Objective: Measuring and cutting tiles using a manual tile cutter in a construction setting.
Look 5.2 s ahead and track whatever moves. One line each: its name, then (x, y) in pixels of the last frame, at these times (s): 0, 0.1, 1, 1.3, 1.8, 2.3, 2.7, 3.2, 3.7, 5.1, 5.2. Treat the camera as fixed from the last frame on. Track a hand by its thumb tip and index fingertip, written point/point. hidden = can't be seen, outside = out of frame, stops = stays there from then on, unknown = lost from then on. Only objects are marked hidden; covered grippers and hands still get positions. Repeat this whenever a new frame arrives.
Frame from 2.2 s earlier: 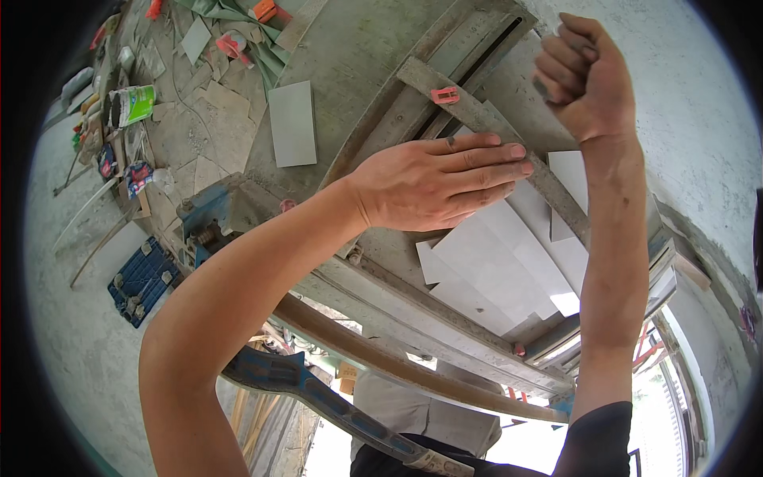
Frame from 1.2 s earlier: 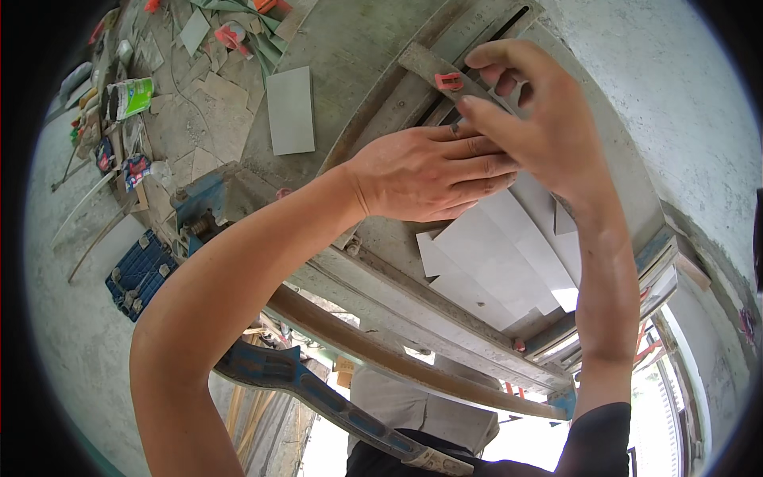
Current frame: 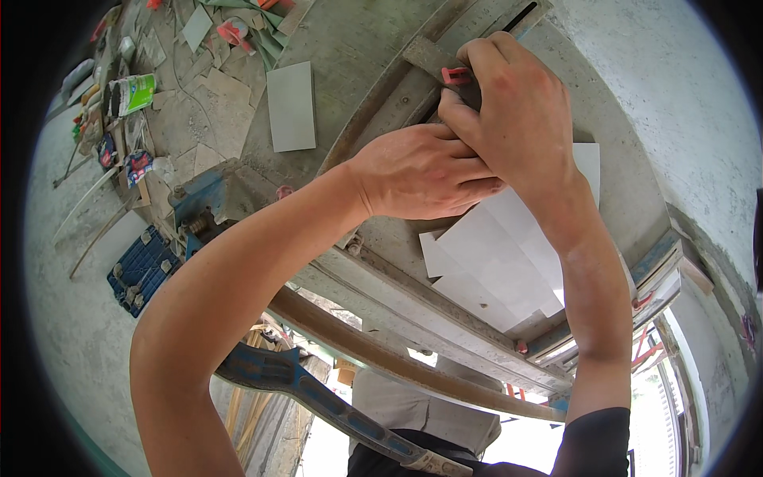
metal guide bar of tile cutter: (539, 163) (538, 163) (540, 161) (539, 162) (542, 161) (541, 160) (541, 161) (540, 161) (560, 179) (555, 207) (547, 199)
red locking lever: (455, 76) (456, 77) (444, 81) (440, 81) (443, 79) (444, 78) (444, 77) (440, 78) (459, 70) stops
left hand: (477, 188)/(498, 180) (477, 188)/(497, 180) (473, 191)/(490, 184) (470, 192)/(489, 184) (471, 190)/(488, 184) (472, 189)/(492, 181) (472, 191)/(491, 183) (470, 189)/(491, 182) (480, 187)/(524, 169) (423, 161)/(448, 138) (420, 157)/(447, 133)
right hand: (463, 91)/(484, 80) (463, 90)/(484, 80) (456, 91)/(475, 76) (455, 90)/(475, 78) (456, 90)/(476, 78) (455, 91)/(474, 76) (454, 90)/(475, 77) (458, 92)/(475, 79) (602, 28)/(626, 86) (478, 62)/(493, 60) (555, 149)/(573, 133)

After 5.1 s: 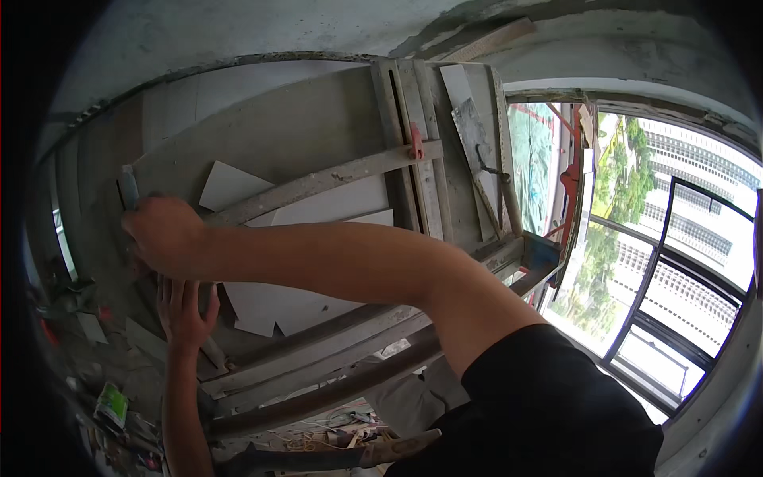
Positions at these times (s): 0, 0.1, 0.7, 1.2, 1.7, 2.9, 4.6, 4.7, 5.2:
metal guide bar of tile cutter: (304, 187) (296, 190) (267, 195) (262, 199) (263, 195) (305, 186) (211, 226) stops
red locking lever: (136, 268) (136, 268) (136, 268) (136, 268) (136, 268) (136, 268) (141, 254) (143, 245) (144, 246)
left hand: (206, 287)/(196, 265) (203, 286)/(192, 264) (205, 286)/(182, 253) (204, 288)/(179, 256) (200, 287)/(177, 256) (201, 287)/(177, 255) (222, 278)/(208, 245) stops
right hand: (134, 254)/(139, 236) (157, 264)/(155, 241) (413, 156)/(399, 130) (416, 152)/(414, 137) (439, 164)/(430, 139) (431, 156)/(436, 139) (152, 253)/(160, 226) (140, 263)/(154, 230) (146, 259)/(160, 236)

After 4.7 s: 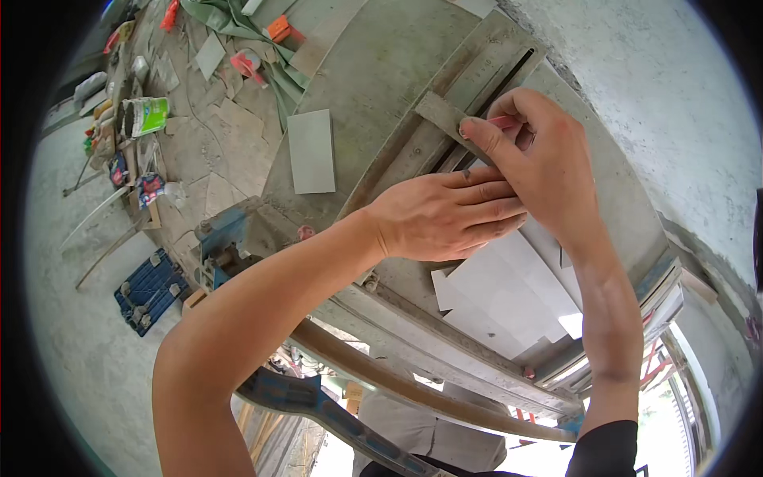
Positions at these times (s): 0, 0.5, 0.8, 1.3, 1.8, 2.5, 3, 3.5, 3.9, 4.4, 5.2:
metal guide bar of tile cutter: (542, 200) (537, 203) (541, 188) (544, 179) (537, 192) (542, 193) (541, 192) (543, 188) (540, 191) (553, 209) (550, 209)
red locking lever: (495, 123) (491, 124) (477, 130) (483, 124) (479, 129) (473, 136) (475, 133) (486, 126) (484, 124) (470, 129) (470, 129)
left hand: (489, 233)/(524, 214) (484, 232)/(519, 213) (484, 236)/(515, 218) (488, 235)/(518, 215) (481, 235)/(509, 225) (481, 236)/(501, 226) (478, 235)/(506, 223) (483, 232)/(513, 222) (484, 229)/(513, 218) (497, 221)/(527, 207) (494, 219)/(532, 204)
right hand: (470, 126)/(504, 126) (473, 130)/(507, 142) (471, 140)/(507, 143) (483, 156)/(493, 122) (474, 138)/(492, 130) (471, 142)/(487, 135) (471, 140)/(490, 135) (477, 139)/(492, 127) (475, 142)/(490, 128) (576, 81)/(600, 131) (556, 61)/(593, 114)

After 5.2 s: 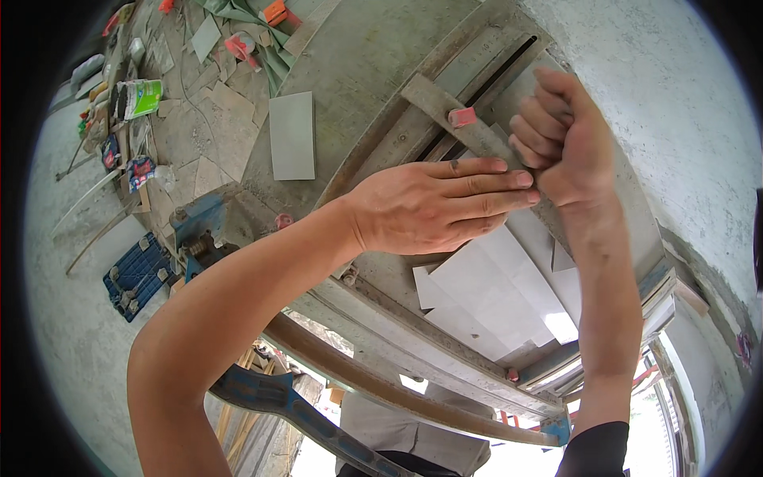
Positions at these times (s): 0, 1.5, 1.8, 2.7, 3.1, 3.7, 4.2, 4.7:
metal guide bar of tile cutter: (544, 209) (535, 198) (538, 194) (542, 201) stops
left hand: (483, 216)/(525, 202) (469, 226)/(495, 215) (473, 226)/(492, 214) (468, 212)/(495, 201) (470, 210)/(496, 200) (476, 215)/(498, 199) (475, 212)/(499, 199) (469, 213)/(502, 195)
right hand: (561, 50)/(598, 109) (460, 128)/(479, 106) (477, 138)/(511, 138) (461, 274)/(490, 281) (459, 270)/(480, 277) (444, 287)/(473, 290) (445, 277)/(473, 284) (483, 141)/(514, 125)

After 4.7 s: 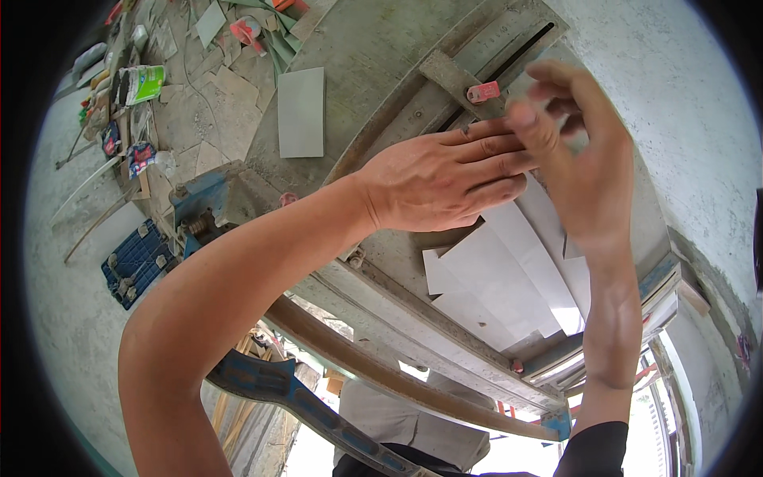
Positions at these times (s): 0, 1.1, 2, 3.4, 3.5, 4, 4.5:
metal guide bar of tile cutter: (558, 185) (568, 191) (592, 205) stops
left hand: (483, 196)/(517, 178) (498, 201)/(521, 170) (326, 414)/(329, 398) (448, 412)/(443, 402) (428, 392)/(420, 383) (463, 358)/(458, 352) (485, 420)/(482, 408)
right hand: (506, 117)/(535, 106) (647, 175)/(631, 166) outside/(598, 468) (498, 443)/(494, 436) (483, 444)/(479, 437) (470, 442)/(465, 437) (527, 426)/(523, 423)

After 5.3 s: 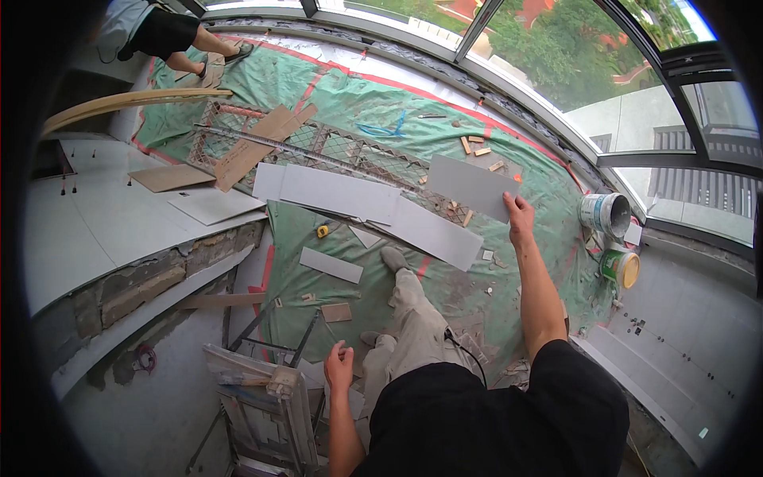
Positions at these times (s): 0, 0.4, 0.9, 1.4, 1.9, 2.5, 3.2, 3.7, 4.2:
rectangular grey tile: (473, 188) (388, 256) (325, 461) (357, 465) (332, 459) (299, 449) (284, 441) stops
left hand: (349, 347)/(342, 341) (356, 293)/(361, 273) (325, 472)/(319, 462) outside/(382, 464) (360, 462)/(358, 457) (327, 452)/(325, 448) (321, 452)/(321, 447) (316, 452)/(315, 448) (311, 452)/(311, 447)
right hand: (504, 193)/(500, 196) (468, 255)/(457, 251) (351, 431)/(336, 417) (355, 457)/(360, 451) (330, 449)/(335, 445) outside (275, 430)/(277, 427) (267, 428)/(269, 425) (264, 437)/(267, 432)

